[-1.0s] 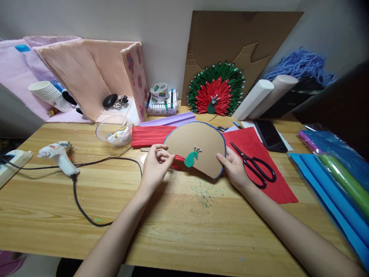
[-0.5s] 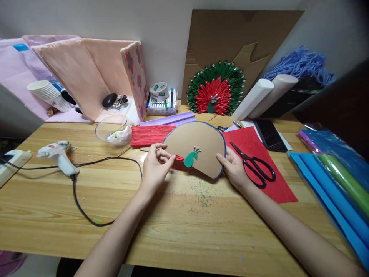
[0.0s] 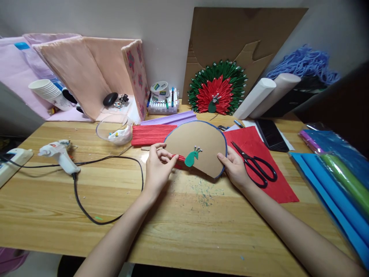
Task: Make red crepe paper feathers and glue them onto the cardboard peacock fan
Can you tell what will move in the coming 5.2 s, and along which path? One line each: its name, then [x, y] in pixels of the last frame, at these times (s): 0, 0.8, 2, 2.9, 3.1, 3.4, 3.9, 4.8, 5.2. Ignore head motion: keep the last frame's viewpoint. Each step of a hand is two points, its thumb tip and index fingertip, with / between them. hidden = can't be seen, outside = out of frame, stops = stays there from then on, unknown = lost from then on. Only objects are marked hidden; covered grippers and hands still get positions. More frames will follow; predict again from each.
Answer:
left hand: [177, 155]/[166, 146] [183, 155]/[183, 160] [186, 159]/[185, 161] [177, 155]/[176, 160] [177, 155]/[175, 160] [177, 155]/[174, 161] [176, 157]/[177, 148] [181, 155]/[182, 161] [181, 156]/[179, 166]

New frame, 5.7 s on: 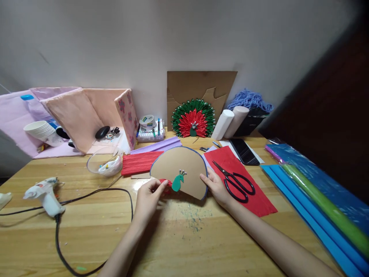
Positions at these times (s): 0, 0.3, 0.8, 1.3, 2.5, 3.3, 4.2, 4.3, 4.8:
cardboard peacock fan with blue rim: [180, 172] [180, 173] [179, 173] [180, 174] [194, 153] [187, 176] stops
red crepe paper feather: hidden hidden hidden hidden [164, 190] [162, 181] [170, 187] [171, 186] [163, 182]
left hand: [169, 182]/[167, 192] [169, 180]/[168, 188] [171, 184]/[171, 187] [173, 185]/[172, 191] [167, 191]/[165, 192] [163, 182]/[164, 179] [169, 185]/[170, 184] [169, 185]/[170, 185] [166, 184]/[165, 178]
right hand: [201, 174]/[196, 164] [201, 175]/[196, 166] [200, 176]/[196, 169] [200, 176]/[196, 169] [212, 151]/[208, 146] [203, 175]/[200, 172] [204, 173]/[199, 168] stops

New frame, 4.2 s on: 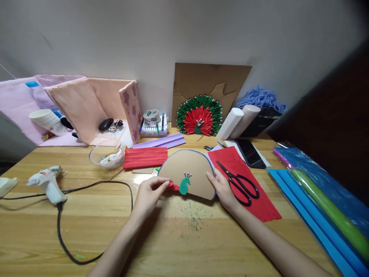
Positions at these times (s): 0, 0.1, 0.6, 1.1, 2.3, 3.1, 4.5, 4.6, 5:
red crepe paper feather: [172, 184] [172, 184] [164, 179] [170, 181] stops
left hand: [170, 182]/[172, 181] [170, 182]/[171, 182] [167, 181]/[167, 175] [170, 182]/[173, 179] [179, 190]/[181, 188] [180, 189]/[173, 185] [179, 187]/[171, 188] [178, 186]/[172, 187] [179, 186]/[175, 186]

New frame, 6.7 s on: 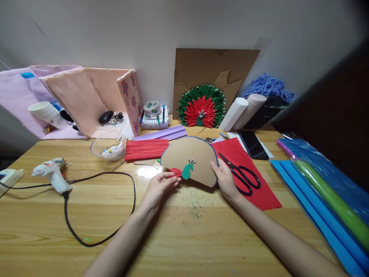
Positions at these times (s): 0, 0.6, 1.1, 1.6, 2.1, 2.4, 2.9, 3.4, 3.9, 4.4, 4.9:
red crepe paper feather: [175, 171] [176, 170] [175, 171] [176, 171] [176, 171] [176, 170] [175, 171] [175, 171] [175, 170] [175, 170] [177, 180]
left hand: [178, 177]/[175, 175] [176, 177]/[173, 174] [178, 177]/[175, 176] [179, 181]/[176, 179] [179, 180]/[174, 178] [179, 178]/[171, 173] [180, 179]/[169, 172] [179, 177]/[170, 173] [179, 176]/[169, 172] [179, 176]/[169, 174] [172, 173]/[171, 167]

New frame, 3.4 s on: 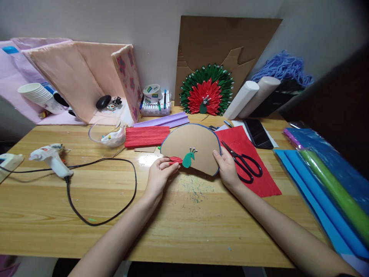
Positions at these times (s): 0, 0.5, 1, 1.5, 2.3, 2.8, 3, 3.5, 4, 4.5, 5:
cardboard peacock fan with blue rim: [191, 148] [191, 147] [192, 147] [197, 145] [193, 154] [159, 157] [91, 165] outside outside outside outside
white hot glue gun: [51, 157] [51, 157] [51, 157] [51, 157] [51, 157] [51, 157] [51, 157] [46, 166] [18, 164] [20, 186] [18, 186]
red crepe paper feather: [176, 158] [176, 157] [176, 158] [177, 168] stops
left hand: [180, 164]/[171, 160] [180, 163]/[170, 159] [180, 163]/[170, 161] [173, 160]/[172, 153] [178, 162]/[179, 163] [134, 174]/[137, 176] [56, 206]/[63, 209] outside [9, 221]/outside [5, 218]/outside [6, 216]/[2, 219]
right hand: [214, 151]/[210, 142] [214, 151]/[211, 143] [214, 151]/[211, 142] [219, 147]/[212, 142] [211, 152]/[205, 151] [186, 135]/[177, 144] [134, 141]/[133, 148] [44, 176]/[54, 172] [11, 185]/[38, 187] [18, 203]/[48, 200] [23, 203]/[50, 201]

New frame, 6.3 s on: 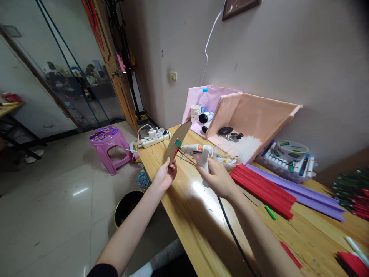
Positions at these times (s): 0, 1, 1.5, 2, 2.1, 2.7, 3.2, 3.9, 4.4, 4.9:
cardboard peacock fan with blue rim: [177, 142] [173, 139] [194, 135] [248, 137] [270, 146] [282, 167] [276, 170] [278, 173] [278, 173] [279, 176]
white hot glue gun: [201, 155] [203, 151] [193, 146] [186, 143] stops
red crepe paper feather: [291, 254] [291, 254] [291, 254] [291, 254] [291, 252] [296, 239] outside outside outside [359, 228]
left hand: [169, 159]/[171, 158] [164, 157]/[167, 157] [177, 156]/[178, 159] [229, 169]/[231, 169] [247, 178]/[248, 176] [287, 205]/[285, 196] [285, 211]/[283, 199] [292, 219]/[288, 206] [292, 219]/[287, 204] [299, 227]/[293, 210]
right hand: [197, 164]/[205, 173] [200, 159]/[201, 164] unknown

